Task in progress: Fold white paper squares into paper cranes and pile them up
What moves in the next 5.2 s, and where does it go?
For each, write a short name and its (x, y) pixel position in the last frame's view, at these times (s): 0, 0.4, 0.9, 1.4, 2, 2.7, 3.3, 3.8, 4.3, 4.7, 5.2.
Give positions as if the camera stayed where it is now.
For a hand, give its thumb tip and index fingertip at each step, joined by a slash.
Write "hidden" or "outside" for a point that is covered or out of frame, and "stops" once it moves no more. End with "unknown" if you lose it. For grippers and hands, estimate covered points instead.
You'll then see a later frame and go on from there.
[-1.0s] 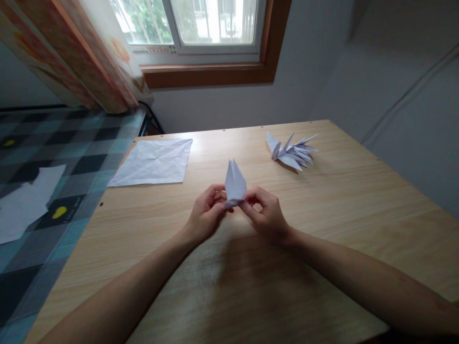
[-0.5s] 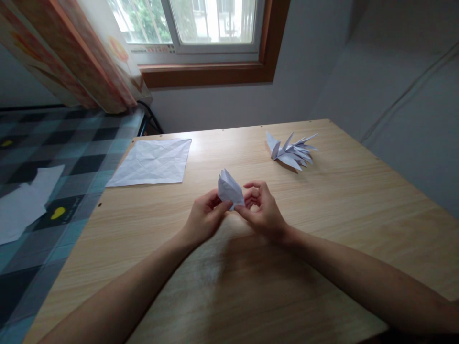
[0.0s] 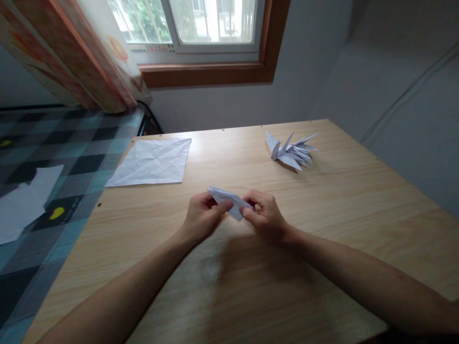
white paper crane: (232, 202) (232, 202) (233, 206) (232, 210) (236, 197) (233, 189) (234, 186) (234, 185) (232, 189) (229, 198) (230, 188)
left hand: (232, 204)/(232, 204) (230, 201)/(227, 204) (224, 194)/(226, 201) (222, 191)/(224, 207) (236, 204)/(232, 194) (230, 199)/(223, 183) (232, 202)/(235, 204) (233, 203)/(235, 206) (232, 202)/(220, 196) (233, 207)/(225, 193) (231, 202)/(219, 192)
right hand: (242, 208)/(241, 213) (235, 209)/(240, 211) (238, 204)/(238, 209) (236, 206)/(237, 210) (240, 198)/(241, 199) (238, 203)/(243, 190) (247, 194)/(244, 191) (242, 197)/(246, 188) (244, 197)/(243, 197) (241, 204)/(237, 199) (238, 207)/(239, 196)

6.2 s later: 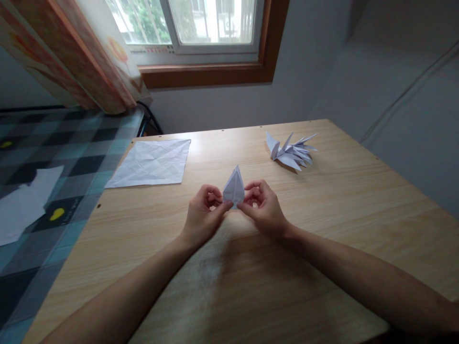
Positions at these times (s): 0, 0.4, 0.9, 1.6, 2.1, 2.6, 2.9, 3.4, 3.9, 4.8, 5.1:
white paper crane: (234, 189) (238, 199) (231, 201) (233, 211) (232, 211) (230, 216) (227, 214) (236, 208) (241, 198) (232, 202) (233, 203)
left hand: (232, 203)/(222, 200) (235, 207)/(234, 207) (236, 206)/(232, 205) (234, 203)/(232, 212) (234, 203)/(230, 213) (237, 206)/(235, 207) (234, 202)/(233, 205) (238, 207)/(234, 202) (233, 204)/(225, 198) (241, 217)/(234, 217) (235, 213)/(235, 220)
right hand: (236, 204)/(245, 191) (236, 214)/(240, 204) (240, 216)/(237, 207) (239, 208)/(247, 191) (241, 205)/(247, 204) (239, 208)/(244, 211) (239, 208)/(243, 206) (242, 197)/(244, 202) (248, 191)/(253, 198) (237, 219)/(238, 213) (235, 221)/(238, 209)

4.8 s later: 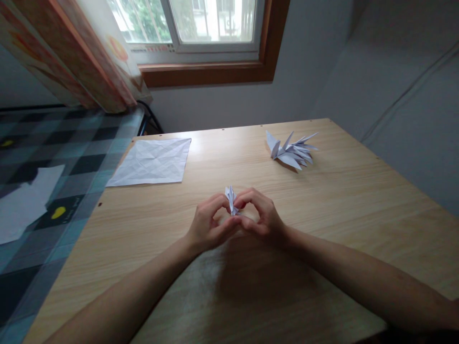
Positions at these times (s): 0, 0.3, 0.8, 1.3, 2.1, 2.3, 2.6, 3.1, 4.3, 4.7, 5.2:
white paper crane: (232, 201) (233, 202) (238, 186) (237, 178) (247, 171) (269, 154) stops
creased white paper square: (153, 161) (153, 161) (153, 161) (153, 161) (153, 161) (153, 161) (153, 161) (153, 161) (245, 227) (247, 229) (244, 228)
left hand: (241, 216)/(234, 216) (235, 212)/(235, 219) (222, 194)/(223, 205) (207, 184)/(208, 189) (204, 182)/(200, 186) (205, 182)/(201, 186) (206, 183)/(202, 186) (196, 180)/(187, 174) (231, 273)/(244, 227) (217, 294)/(233, 231) (210, 290)/(223, 229)
right hand: (237, 218)/(238, 212) (235, 220)/(237, 208) (255, 182)/(257, 187) (265, 170)/(272, 171) (273, 165)/(280, 166) (285, 162)/(289, 160) (277, 165)/(280, 157) (279, 171)/(286, 156) (234, 237)/(228, 188) (259, 228)/(253, 190) (292, 270)/(270, 225)

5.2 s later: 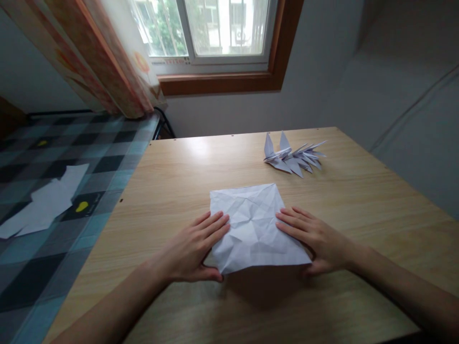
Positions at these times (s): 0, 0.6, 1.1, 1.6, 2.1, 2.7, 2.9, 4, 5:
creased white paper square: (252, 226) (246, 208) (244, 207) (241, 207) (243, 208) (228, 202) (226, 202) (224, 195) (233, 202)
left hand: (220, 283)/(232, 228) (215, 234)/(216, 208) (233, 226)/(233, 195) (237, 225)/(233, 196) (225, 224)/(224, 194) (235, 228)/(236, 225) (229, 224)/(229, 225) (230, 219)/(237, 208) (219, 201)/(214, 185)
right hand: (297, 270)/(276, 226) (281, 208)/(280, 205) (252, 221)/(259, 177) (244, 226)/(243, 194) (272, 228)/(264, 209) (247, 232)/(242, 230) (246, 229)/(236, 223) (259, 218)/(258, 222) (260, 201)/(268, 174)

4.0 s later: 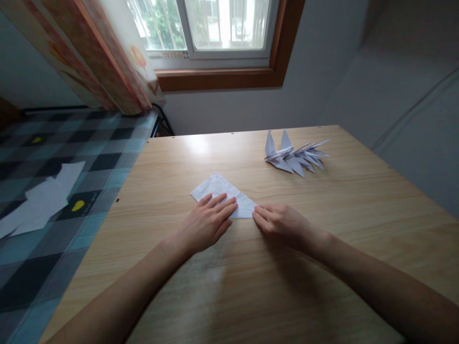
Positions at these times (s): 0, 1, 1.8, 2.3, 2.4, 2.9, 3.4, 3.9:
creased white paper square: (224, 196) (234, 203) (236, 208) (235, 209) (235, 209) (235, 209) (233, 210) (230, 211)
left hand: (231, 220)/(238, 208) (219, 202)/(214, 185) (223, 217)/(227, 197) (229, 230)/(227, 201) (228, 230)/(227, 201) (225, 224)/(232, 205) (229, 229)/(237, 206) (228, 222)/(236, 207)
right hand: (260, 219)/(259, 223) (261, 202)/(270, 174) (262, 207)/(253, 206) (256, 225)/(251, 212) (254, 237)/(248, 215) (250, 207)/(243, 199) (233, 240)/(233, 204) (215, 231)/(223, 188)

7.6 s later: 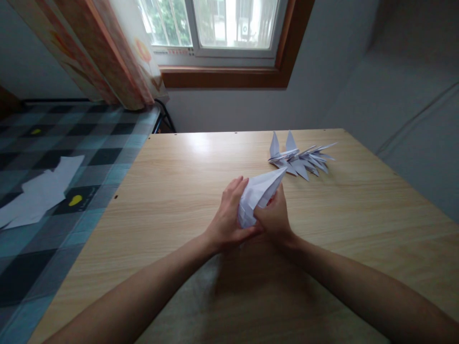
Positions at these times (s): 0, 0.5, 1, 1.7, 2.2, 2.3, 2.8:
creased white paper square: (256, 195) (248, 202) (246, 208) (251, 205) (244, 207) stops
left hand: (263, 231)/(249, 179) (237, 206)/(237, 176) (225, 200)/(234, 182) (240, 214)/(250, 211) (236, 215)/(245, 211) (238, 214)/(242, 216) (228, 207)/(243, 186)
right hand: (248, 203)/(262, 187) (257, 199)/(253, 189) (258, 197)/(250, 188) (260, 197)/(255, 200) (257, 203)/(248, 202) (259, 201)/(252, 200) (264, 195)/(252, 193)

